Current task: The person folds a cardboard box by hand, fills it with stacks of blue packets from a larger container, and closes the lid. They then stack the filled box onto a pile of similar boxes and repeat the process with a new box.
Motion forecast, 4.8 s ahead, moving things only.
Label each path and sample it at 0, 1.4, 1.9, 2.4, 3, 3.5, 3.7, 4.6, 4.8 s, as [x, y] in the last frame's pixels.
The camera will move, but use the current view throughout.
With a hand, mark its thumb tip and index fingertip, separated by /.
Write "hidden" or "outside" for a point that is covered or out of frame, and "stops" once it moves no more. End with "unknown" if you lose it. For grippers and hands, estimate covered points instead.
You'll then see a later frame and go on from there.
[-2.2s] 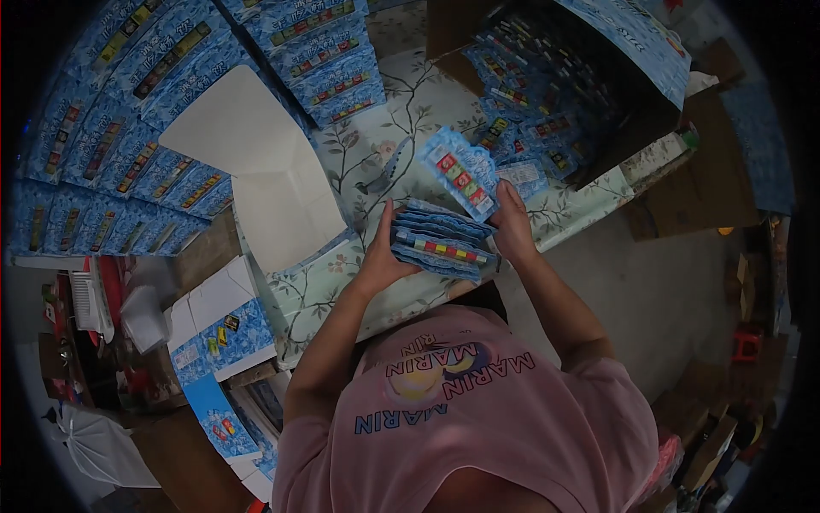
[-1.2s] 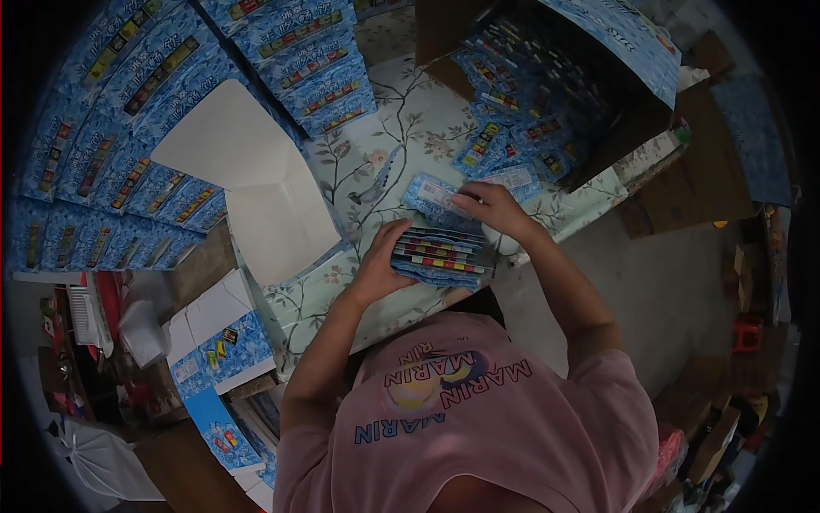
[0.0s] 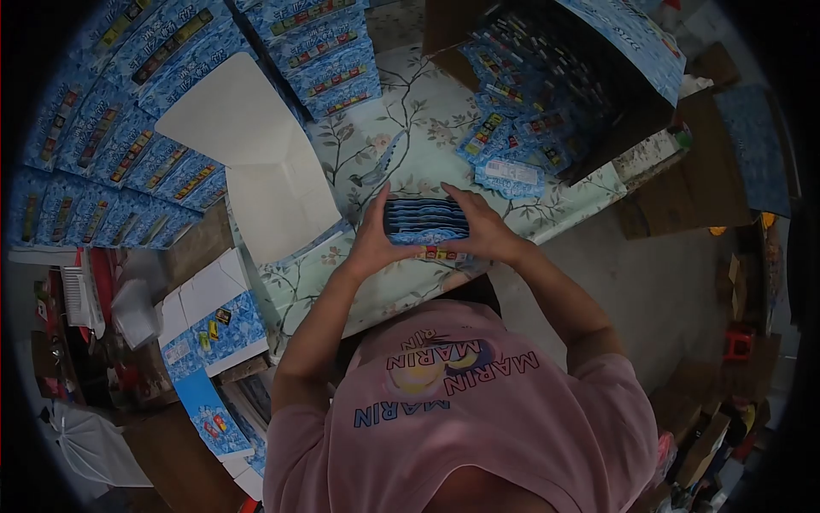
stack of blue packets: [427, 223] [244, 183] [297, 219] [286, 230] stops
left hand: [421, 258]/[388, 183] [250, 238]/[249, 229] [254, 241]/[254, 230] [243, 253]/[245, 245] [309, 230]/[278, 207] [339, 225]/[321, 197] [348, 228]/[334, 199] [371, 230]/[364, 203] [384, 224]/[377, 195]
right hand: [447, 249]/[448, 184] [279, 217]/[277, 157] [252, 212]/[275, 188] [346, 135]/[347, 116] [592, 82]/[584, 74] [588, 103]/[591, 98] [593, 96]/[586, 85] [559, 101]/[561, 99] [553, 109]/[555, 109]

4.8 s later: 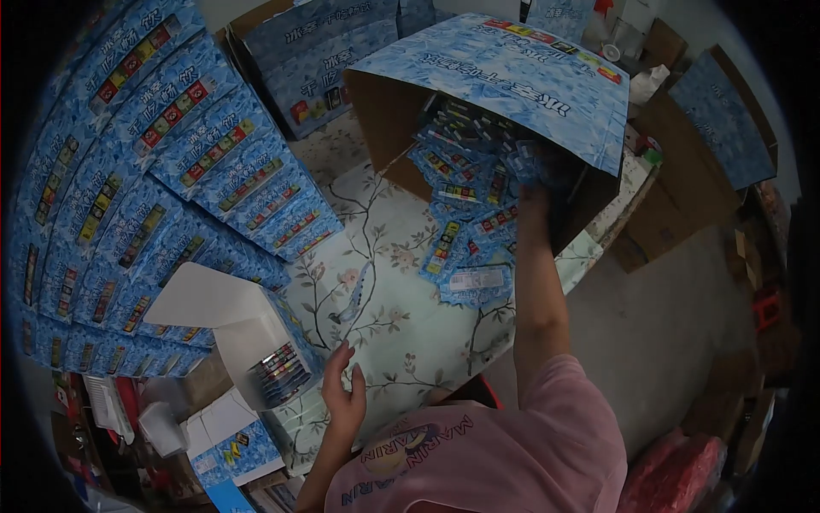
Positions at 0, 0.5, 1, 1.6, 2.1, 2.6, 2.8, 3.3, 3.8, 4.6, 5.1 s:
stack of blue packets: [523, 162] [444, 267] [388, 348] [389, 360] [392, 358] [400, 371] [395, 361] [232, 336] [271, 342] stops
small bunch of blue packets: hidden hidden [352, 284] [352, 284] [352, 284] [352, 284] [352, 284] [352, 284] [352, 284] [356, 296] [381, 307]
left hand: [354, 368]/[344, 345] [370, 327]/[359, 306] [384, 374]/[375, 362] [389, 393]/[349, 369] [389, 378]/[337, 329] [402, 395]/[353, 343] [387, 390]/[342, 349] [279, 368]/[266, 361] [283, 369]/[270, 362] [349, 365]/[334, 345] [394, 363]/[374, 339]
right hand: [513, 187]/[516, 185] [457, 290]/[460, 291] [413, 346]/[415, 332] [383, 369]/[385, 336] [408, 398]/[406, 345] [423, 395]/[404, 351] [421, 386]/[403, 340] [256, 346]/[231, 307] [229, 348]/[251, 335] [326, 281]/[321, 264] [407, 290]/[406, 283]

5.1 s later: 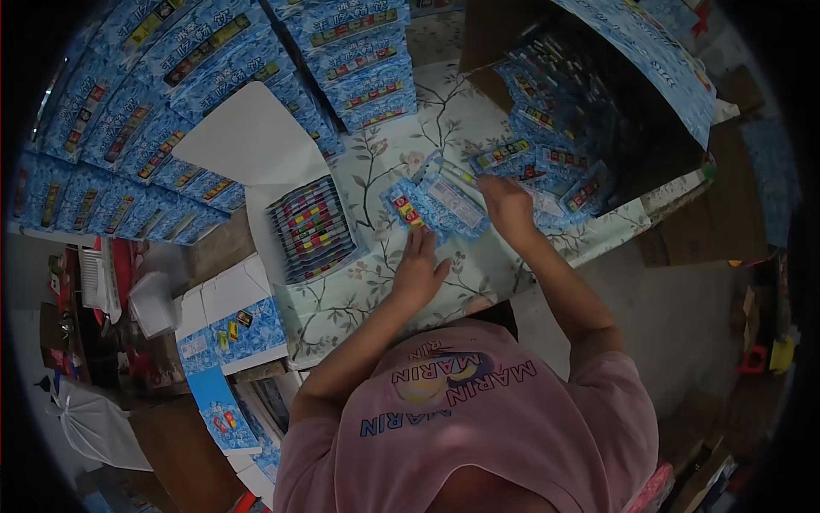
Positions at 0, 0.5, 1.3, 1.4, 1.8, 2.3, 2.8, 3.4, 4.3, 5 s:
small blue cardboard box with white interior and lid: [302, 226] [302, 226] [302, 226] [302, 226] [302, 226] [302, 226] [302, 226] [304, 220] [378, 237] [378, 239]
stack of blue packets: [318, 248] [318, 248] [318, 248] [318, 248] [318, 248] [318, 248] [318, 248] [317, 253] [389, 273] [390, 277]
stack of blue packets: [305, 209] [305, 209] [305, 209] [305, 209] [305, 209] [305, 209] [305, 209] [302, 216] [376, 236] [377, 236]
small bunch of blue packets: [438, 200] [424, 216] [418, 242] [435, 256] [458, 255] [436, 255] [307, 171] [298, 180] [362, 202] [370, 194]
blue packet with white label: [546, 204] [546, 204] [546, 204] [546, 204] [529, 186] hidden hidden hidden hidden hidden
left hand: [444, 259]/[429, 228] [402, 253]/[403, 251] [408, 262]/[405, 250] [419, 255]/[418, 244] [436, 262]/[433, 255] [434, 267]/[392, 229] [289, 247]/[278, 232] [272, 241]/[264, 233] [329, 251]/[316, 238] [326, 261]/[313, 235]
right hand: [484, 183]/[483, 177] [464, 211]/[462, 197] [407, 224]/[412, 209] [422, 242]/[421, 230] [536, 211]/[530, 196] [457, 270]/[452, 241] [322, 195]/[312, 157] [340, 204]/[366, 203] [364, 188]/[372, 182] [431, 230]/[444, 229]

